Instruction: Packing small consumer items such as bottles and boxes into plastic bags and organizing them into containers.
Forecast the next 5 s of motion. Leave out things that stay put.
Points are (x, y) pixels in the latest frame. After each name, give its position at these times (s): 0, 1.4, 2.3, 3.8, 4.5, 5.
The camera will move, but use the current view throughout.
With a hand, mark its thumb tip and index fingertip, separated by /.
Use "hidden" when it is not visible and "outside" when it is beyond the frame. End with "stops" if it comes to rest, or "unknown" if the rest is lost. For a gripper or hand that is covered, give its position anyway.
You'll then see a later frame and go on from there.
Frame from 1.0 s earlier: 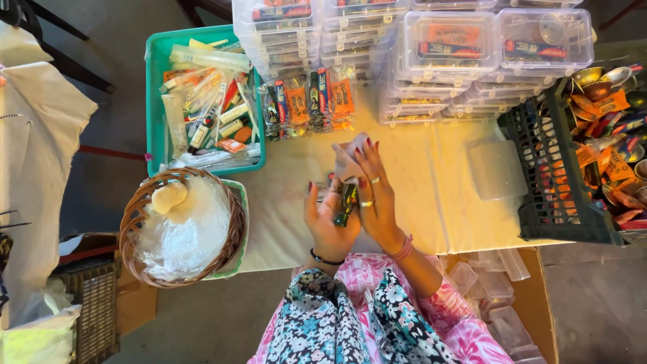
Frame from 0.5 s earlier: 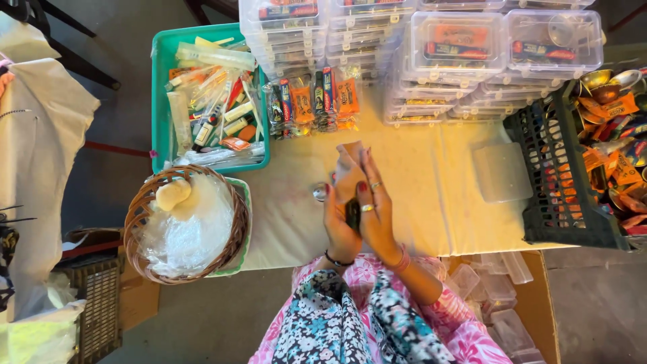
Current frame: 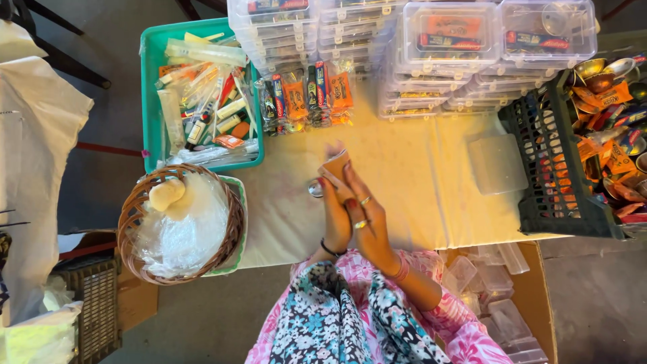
black and green tube: hidden (333, 185) (353, 199) (348, 178) (367, 179) (359, 144)
small pinkish-tan cloth: (337, 170) (342, 187) (353, 176) (355, 149) (372, 145) (366, 158)
left hand: (327, 180)/(344, 160) (323, 157)/(320, 151) (349, 173)/(353, 161) (357, 185)/(347, 181) (355, 193)/(361, 211) (341, 167)/(335, 175)
right hand: (353, 199)/(352, 168) (360, 185)/(353, 184) (360, 177)/(346, 172) (365, 160)/(346, 156) (382, 156)/(362, 152) (363, 175)/(357, 170)

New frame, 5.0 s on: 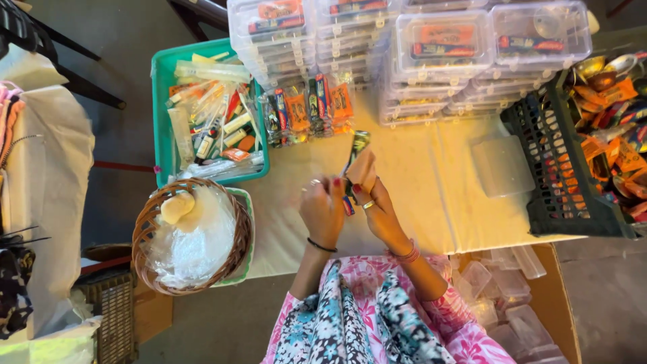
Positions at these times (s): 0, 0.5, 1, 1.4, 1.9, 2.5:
black and green tube: (356, 157) (351, 167) (364, 195) (351, 206) (353, 176) (321, 193)
small pinkish-tan cloth: (364, 170) (382, 158) (377, 162) (358, 177) (358, 182) (338, 189)
left hand: (339, 180)/(334, 188) (343, 193)/(328, 174) (357, 205)/(356, 214) (354, 202)/(352, 198) (351, 198)/(345, 185) (332, 190)/(331, 179)
right hand: (361, 187)/(356, 182) (386, 168)/(377, 171) (380, 168)/(377, 161) (376, 177)/(373, 162) (365, 183)/(350, 179) (341, 203)/(332, 192)

